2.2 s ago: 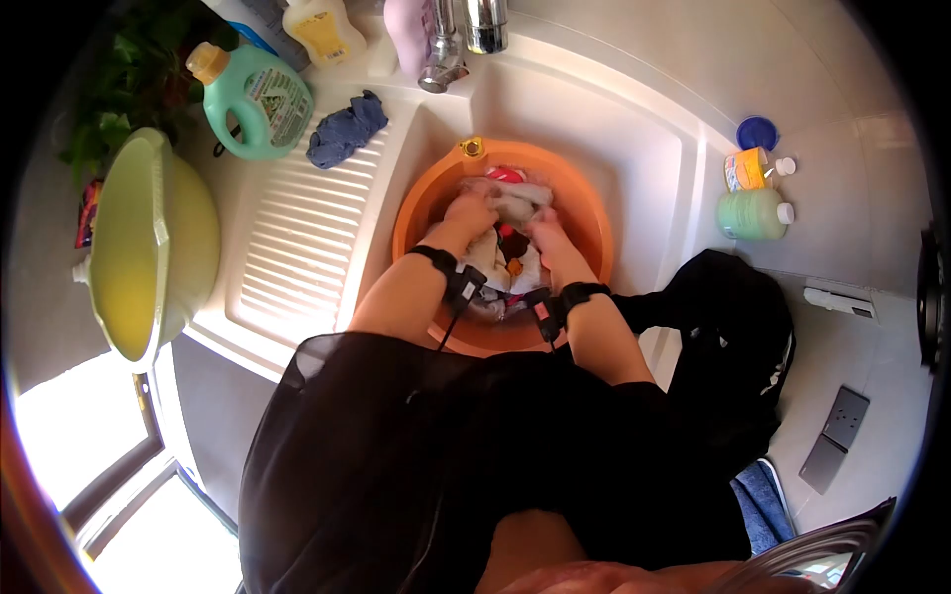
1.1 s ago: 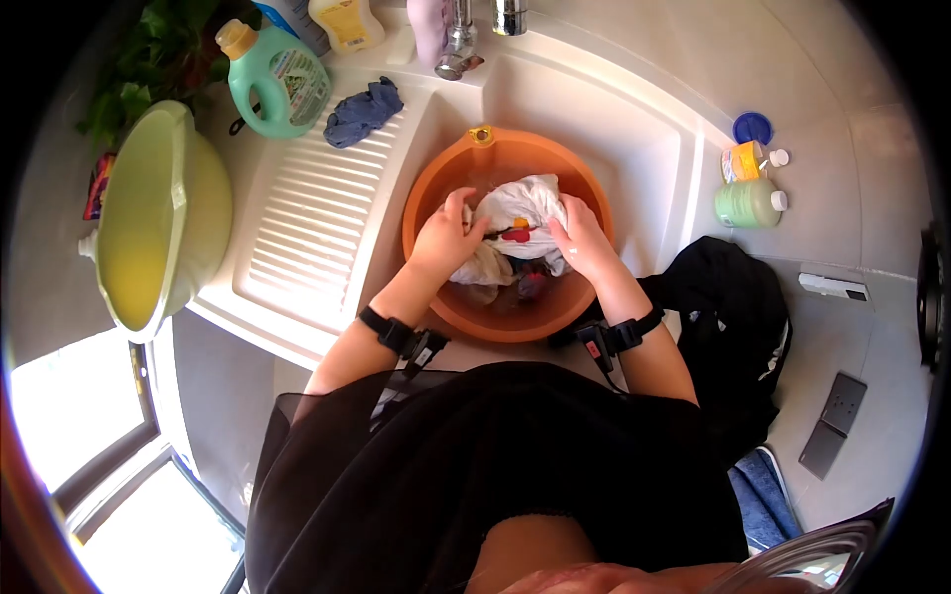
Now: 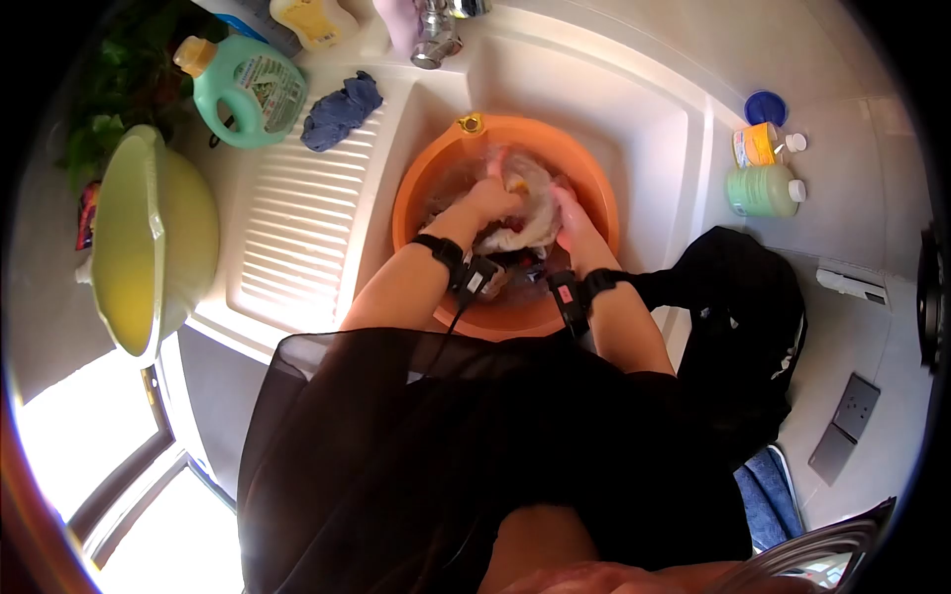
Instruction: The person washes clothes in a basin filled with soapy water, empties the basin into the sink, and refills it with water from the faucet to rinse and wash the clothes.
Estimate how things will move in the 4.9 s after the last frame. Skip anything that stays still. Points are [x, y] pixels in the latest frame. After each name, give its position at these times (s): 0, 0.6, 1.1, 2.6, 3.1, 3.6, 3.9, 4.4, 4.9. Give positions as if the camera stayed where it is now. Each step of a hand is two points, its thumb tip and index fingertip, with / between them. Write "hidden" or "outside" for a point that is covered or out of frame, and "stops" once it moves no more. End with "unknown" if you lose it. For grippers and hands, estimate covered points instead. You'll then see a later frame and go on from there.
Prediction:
white printed garment: [520, 215] [502, 248] [506, 237] [503, 247] [503, 242] [504, 284] [471, 272] [466, 348] [497, 407]
left hand: [525, 197]/[499, 155] [541, 225]/[524, 200] [465, 262]/[468, 225] [507, 194]/[501, 196] [445, 255]/[444, 227] [490, 304]/[506, 279] [358, 268]/[358, 240] [489, 337]/[536, 224] [668, 426]/[764, 237]
right hand: [554, 180]/[544, 174] [542, 191]/[516, 189] [550, 238]/[574, 209] [512, 219]/[511, 214] [572, 269]/[570, 254] [513, 308]/[522, 270] [587, 298]/[598, 273] [586, 312]/[590, 276] [519, 349]/[652, 273]

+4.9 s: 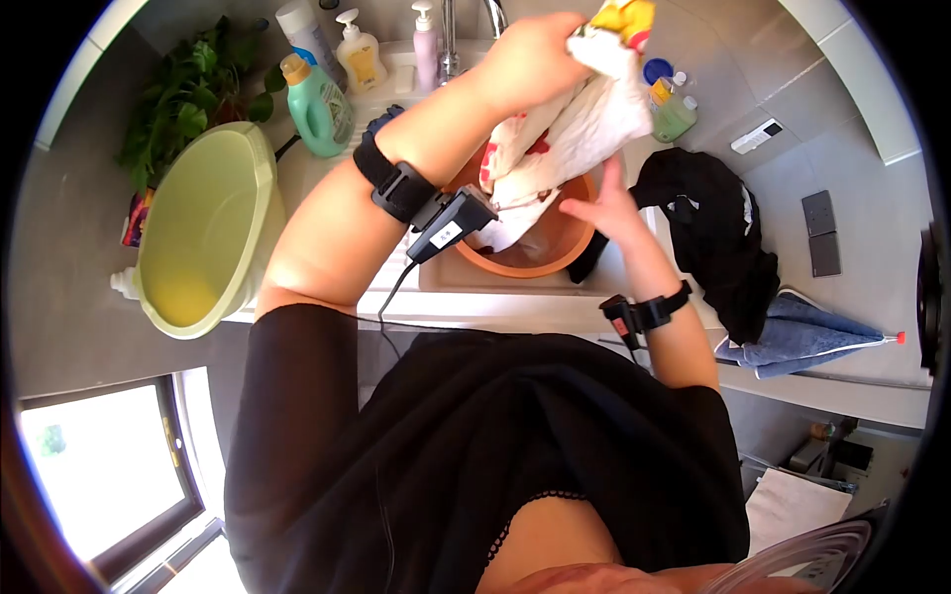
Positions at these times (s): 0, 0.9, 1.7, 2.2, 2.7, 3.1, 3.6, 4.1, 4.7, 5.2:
white printed garment: [565, 126] [511, 163] [555, 108] [567, 105] [526, 156] [531, 170] [542, 169] [539, 157] [535, 183] [539, 184]
left hand: [597, 61]/[592, 35] [435, 168]/[439, 148] [544, 217]/[499, 130] [511, 137]/[512, 127] [500, 133]/[527, 127] [505, 157]/[535, 157] [463, 142]/[515, 176] [513, 151]/[502, 126] [519, 189]/[537, 162] [506, 163]/[501, 148]
right hand: [558, 205]/[609, 136] [595, 138]/[584, 130] [589, 46]/[562, 39] [617, 67]/[581, 47] [575, 173]/[542, 160] [579, 164]/[564, 150] [561, 143]/[548, 131] [564, 138]/[543, 135] [531, 156]/[513, 166] [568, 170]/[547, 164]

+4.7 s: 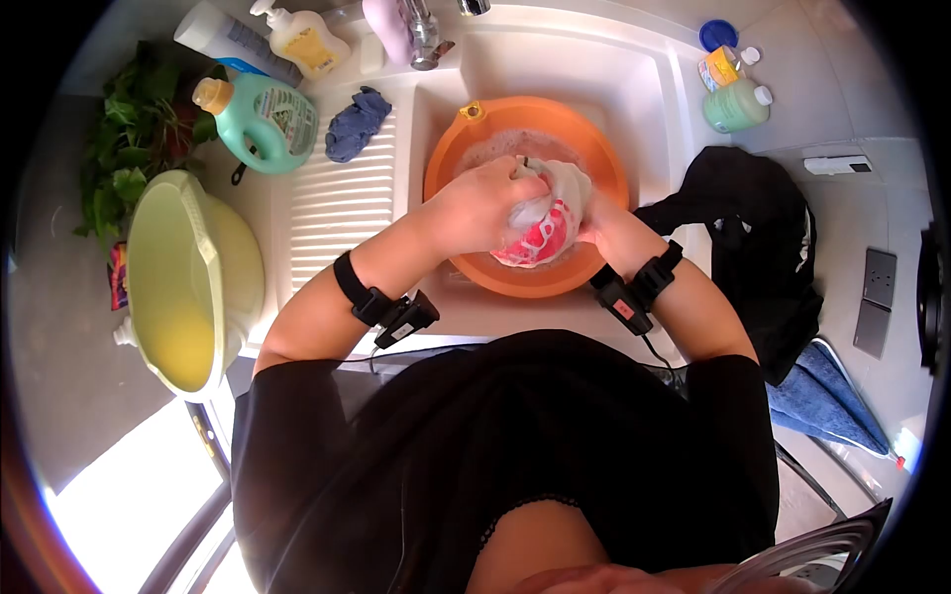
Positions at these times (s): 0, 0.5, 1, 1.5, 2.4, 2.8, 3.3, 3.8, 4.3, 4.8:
white printed garment: [544, 212] [550, 212] [555, 202] [584, 201] [707, 266] [706, 273] [709, 280] [724, 274] [712, 271] [684, 261]
orange plastic basin: [526, 198] [526, 198] [526, 198] [526, 198] [534, 230] [541, 204] [535, 146] [551, 188] [538, 192] [540, 202]
left hand: [520, 230]/[547, 191] [503, 188]/[499, 157] [513, 170]/[522, 141] [513, 215]/[507, 189] [523, 257]/[516, 236] [539, 189]/[523, 171] [420, 100]/[445, 107] [469, 222]/[472, 189] [483, 273]/[498, 254] [465, 76]/[453, 35]
right hand: [541, 166]/[517, 175] [592, 189]/[563, 181] [587, 183]/[551, 172] [636, 197]/[608, 175] [754, 305]/[739, 265] [750, 310]/[736, 270] [750, 317]/[739, 278] [766, 318]/[754, 276] [755, 311]/[739, 274] [729, 295]/[717, 262]

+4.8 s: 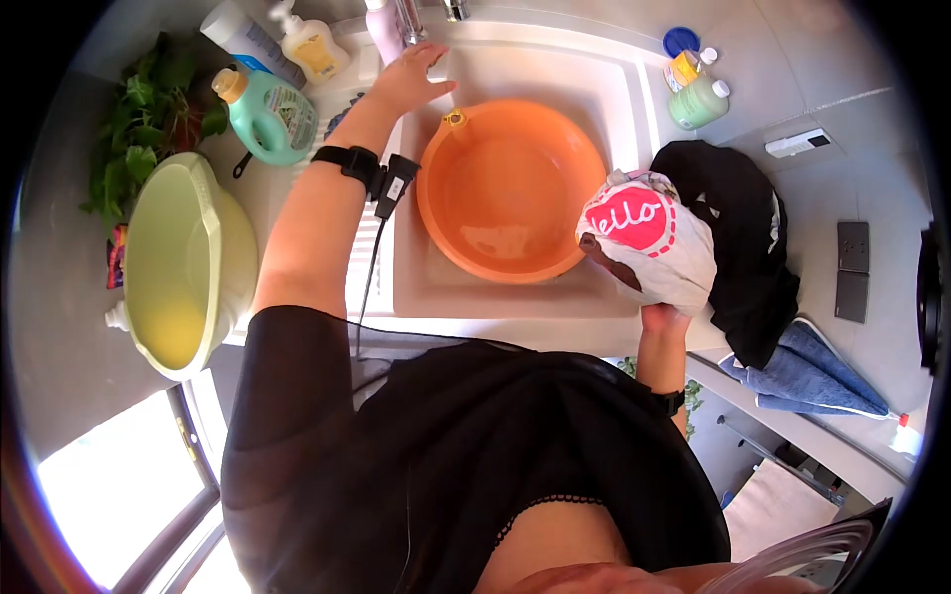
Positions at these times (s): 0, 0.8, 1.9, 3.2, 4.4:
white printed garment: [649, 238] [659, 255] [674, 277] [715, 287] [465, 278]
orange plastic basin: [513, 192] [516, 186] [518, 175] [509, 235] [493, 210]
chrome faucet lever: [423, 46] [421, 67] stops
left hand: [446, 80]/[437, 46] [453, 248]/[452, 249] [463, 246]/[470, 240] [464, 277]/[468, 258] [413, 274]/[415, 262]
right hand: [696, 264]/[683, 237] [697, 277]/[688, 254] [721, 309]/[710, 279] [758, 332]/[749, 295] [472, 280]/[464, 262]

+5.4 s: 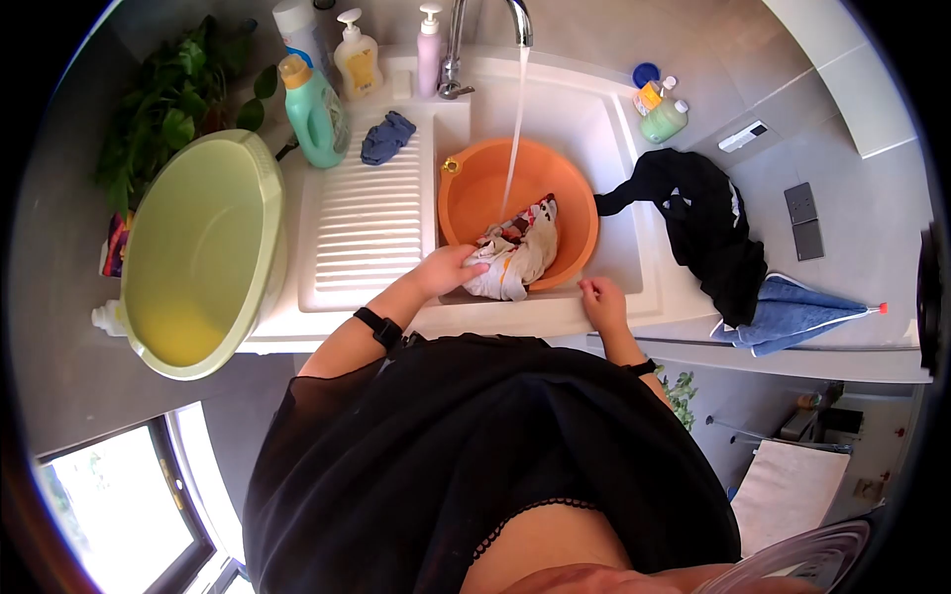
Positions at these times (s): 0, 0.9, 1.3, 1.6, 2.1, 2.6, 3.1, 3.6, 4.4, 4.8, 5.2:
white printed garment: [514, 249] [513, 254] [513, 253] [513, 253] [512, 253] [512, 254] [512, 256] [562, 205] [519, 236] [521, 254] [550, 203]
left hand: [485, 268]/[479, 261] [482, 268]/[480, 259] [482, 268]/[480, 260] [483, 269]/[480, 261] [483, 268]/[480, 260] [485, 264]/[489, 255] [494, 252]/[491, 240] [446, 175]/[435, 172] [490, 233]/[511, 224] [494, 246]/[520, 240] [505, 207]/[526, 185]
right hand: [584, 283]/[583, 283] [581, 283]/[583, 285] [582, 282]/[583, 282] [582, 282]/[583, 282] [582, 282]/[583, 282] [580, 272]/[579, 281] [531, 251]/[527, 254] [687, 175]/[667, 155] [571, 232]/[569, 222] [538, 255]/[535, 249] [613, 154]/[604, 152]

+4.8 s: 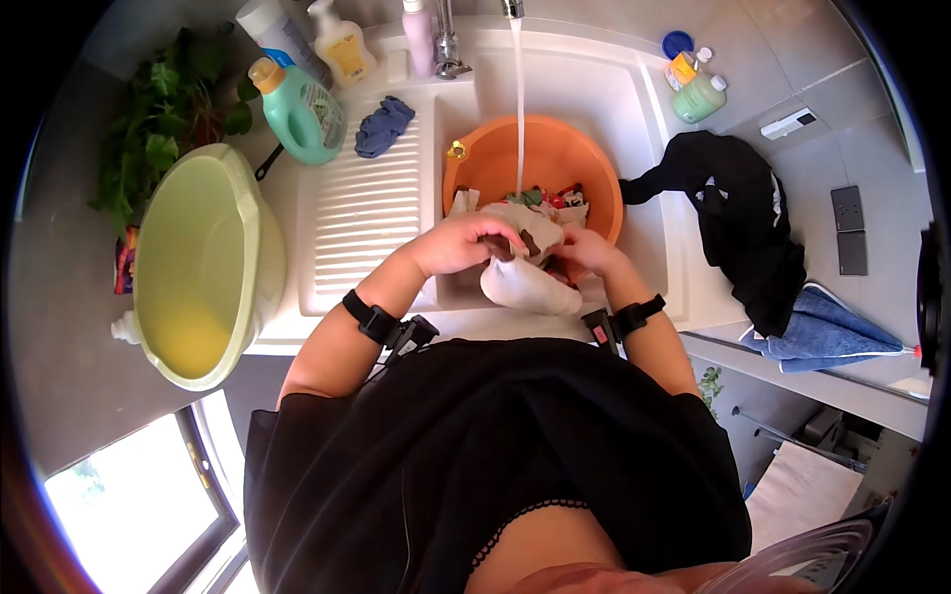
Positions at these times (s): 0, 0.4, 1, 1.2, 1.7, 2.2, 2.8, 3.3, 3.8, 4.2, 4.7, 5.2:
white printed garment: [528, 255] [551, 207] [511, 203] [510, 213] [528, 197] [494, 188] [513, 179] [515, 164] [518, 146] [527, 216] [596, 202] [617, 228]
left hand: [491, 252]/[520, 246] [501, 209]/[527, 183] [494, 172]/[502, 150] [477, 185]/[485, 130] [559, 157]/[557, 146] [375, 69]/[400, 31] [397, 111]/[408, 70] unknown
right hand: [549, 252]/[548, 244] [627, 150]/[617, 146] [562, 219]/[565, 207] [587, 189]/[586, 180] [552, 201]/[586, 141] [578, 207]/[580, 202] [618, 191]/[628, 156] unknown

